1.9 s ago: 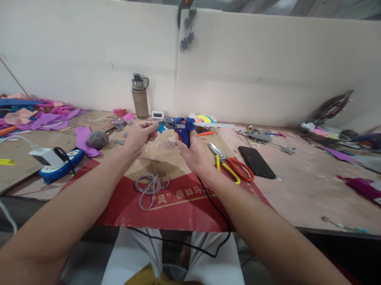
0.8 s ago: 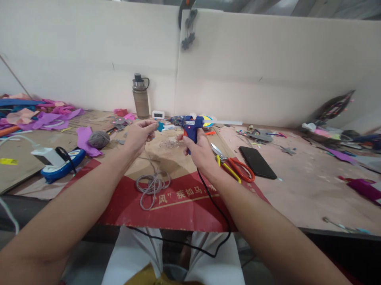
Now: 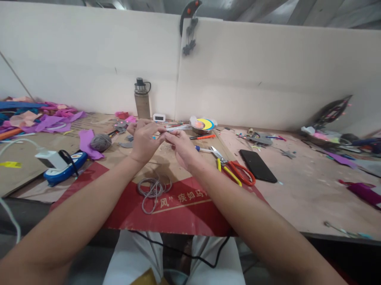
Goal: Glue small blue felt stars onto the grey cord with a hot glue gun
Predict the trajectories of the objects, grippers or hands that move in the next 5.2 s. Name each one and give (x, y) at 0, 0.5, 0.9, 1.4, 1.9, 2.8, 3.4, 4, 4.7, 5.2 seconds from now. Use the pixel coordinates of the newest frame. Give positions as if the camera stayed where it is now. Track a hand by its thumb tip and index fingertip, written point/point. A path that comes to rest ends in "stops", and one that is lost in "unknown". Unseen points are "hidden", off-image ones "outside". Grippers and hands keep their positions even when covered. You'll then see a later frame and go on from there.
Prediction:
small blue felt star: (168, 131) (171, 132) (167, 131) (168, 134) (168, 135) (170, 134) (171, 136) (171, 138) (160, 127) (114, 111)
left hand: (166, 134)/(167, 133) (168, 132)/(167, 130) (165, 130)/(164, 128) (168, 135)/(168, 132) (169, 134)/(170, 133) (169, 132)/(169, 134) (171, 134)/(170, 135) (172, 135)/(171, 137) (159, 125)/(156, 126) (113, 112)/(111, 111)
right hand: (167, 134)/(173, 134) (163, 140)/(170, 135) (167, 137)/(172, 136) (170, 140)/(172, 141) (166, 138)/(172, 138) (171, 134)/(175, 139) (173, 133)/(177, 140) (173, 134)/(178, 141) (169, 139)/(170, 146) (156, 148)/(151, 154)

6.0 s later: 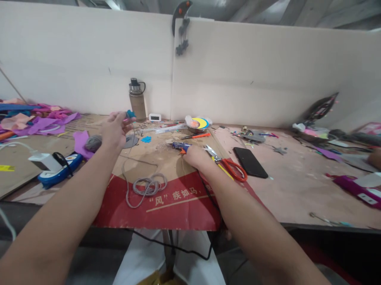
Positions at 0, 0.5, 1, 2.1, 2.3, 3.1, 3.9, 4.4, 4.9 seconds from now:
blue hot glue gun: (184, 147) (186, 120) (174, 125) (173, 128) (172, 128) (173, 128) (173, 128) (176, 126) (185, 138)
small blue felt star: (130, 114) (143, 120) (150, 124) (153, 125) (153, 126) (153, 125) (153, 125) (150, 123) (157, 126)
left hand: (126, 113)/(124, 114) (139, 118)/(137, 120) (145, 120)/(145, 122) (150, 122)/(149, 125) (150, 122)/(149, 125) (150, 122)/(149, 124) (150, 121)/(149, 124) (146, 121)/(146, 123) (152, 125)/(153, 126)
right hand: (184, 156)/(189, 157) (181, 136)/(181, 127) (170, 140)/(169, 132) (169, 140)/(169, 127) (170, 141)/(169, 128) (170, 140)/(169, 128) (170, 140)/(169, 127) (172, 139)/(171, 135) unknown

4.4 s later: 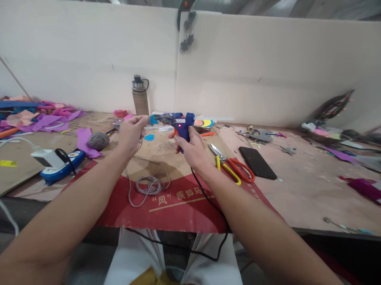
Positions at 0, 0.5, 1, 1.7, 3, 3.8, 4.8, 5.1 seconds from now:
blue hot glue gun: (181, 122) (188, 134) (195, 146) stops
small blue felt star: (152, 120) (160, 123) (168, 130) (169, 128) (171, 130) (170, 133) (170, 136) (171, 137)
left hand: (149, 117)/(148, 119) (155, 121)/(156, 123) (166, 129)/(167, 129) (167, 127)/(168, 128) (170, 129)/(168, 131) (168, 132)/(168, 133) (169, 134)/(169, 135) (170, 134)/(170, 135)

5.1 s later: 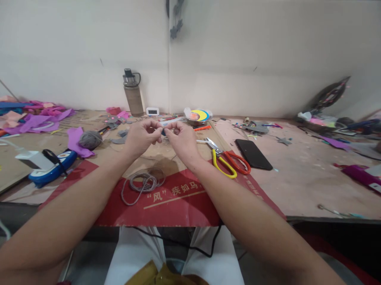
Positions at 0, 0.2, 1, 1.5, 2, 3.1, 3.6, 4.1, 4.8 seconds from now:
blue hot glue gun: hidden hidden hidden hidden hidden (183, 142) (181, 140) (182, 115) (171, 117)
small blue felt star: (164, 132) (164, 130) (164, 134) (162, 132) (162, 132) (114, 109) (131, 113) (146, 124) (146, 121)
grey cord: (142, 184) (142, 184) (142, 183) (142, 184) (142, 184) (155, 179) stops
left hand: (163, 129)/(163, 130) (163, 126)/(165, 129) (166, 128)/(164, 134) (164, 127)/(162, 128) (163, 128)/(162, 130) (109, 108)/(109, 108) (129, 111)/(128, 113) (143, 121)/(143, 124) (144, 118)/(143, 119)

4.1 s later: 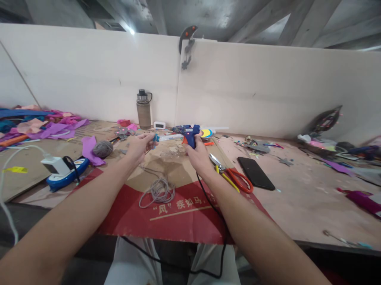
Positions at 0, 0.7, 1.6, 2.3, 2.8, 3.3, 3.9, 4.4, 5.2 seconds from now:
blue hot glue gun: (189, 131) (181, 133) (180, 134) (179, 135) (184, 133) (191, 143) (199, 155) hidden hidden
small blue felt star: (157, 138) (157, 135) (159, 135) (159, 135) (159, 135) (163, 137) (169, 141) (170, 143) (172, 147)
left hand: (154, 134)/(154, 137) (156, 132)/(154, 133) (158, 133)/(156, 134) (158, 133)/(156, 134) (158, 133)/(157, 134) (160, 136)/(160, 136) (166, 139)/(166, 140) (169, 141)/(168, 141) (172, 144)/(172, 144)
right hand: (186, 144)/(187, 138) (178, 147)/(177, 139) (177, 147)/(176, 139) (178, 148)/(176, 137) (180, 146)/(180, 139) unknown

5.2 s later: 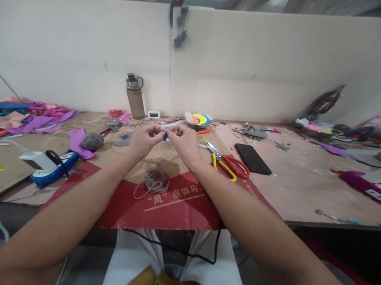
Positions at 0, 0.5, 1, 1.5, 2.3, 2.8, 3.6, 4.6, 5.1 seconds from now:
blue hot glue gun: (194, 143) (194, 143) (194, 143) (194, 143) (194, 143) (194, 143) (194, 143) (194, 143) (185, 141)
small blue felt star: (165, 136) (167, 137) (165, 137) (163, 137) (159, 134) (165, 138) (165, 139) (144, 118) (144, 117)
left hand: (165, 133)/(165, 134) (165, 134)/(166, 136) (168, 134)/(166, 136) (164, 136)/(163, 137) (161, 130)/(159, 132) (166, 134)/(164, 136) (165, 136)/(165, 137) (143, 114)/(140, 117) (144, 115)/(141, 117)
right hand: (169, 132)/(168, 134) (171, 134)/(171, 135) (168, 134)/(168, 136) (166, 135)/(171, 131) (169, 129)/(172, 130) (170, 135)/(171, 137) (170, 136)/(171, 138) (165, 140)/(169, 151) (185, 147)/(188, 146)

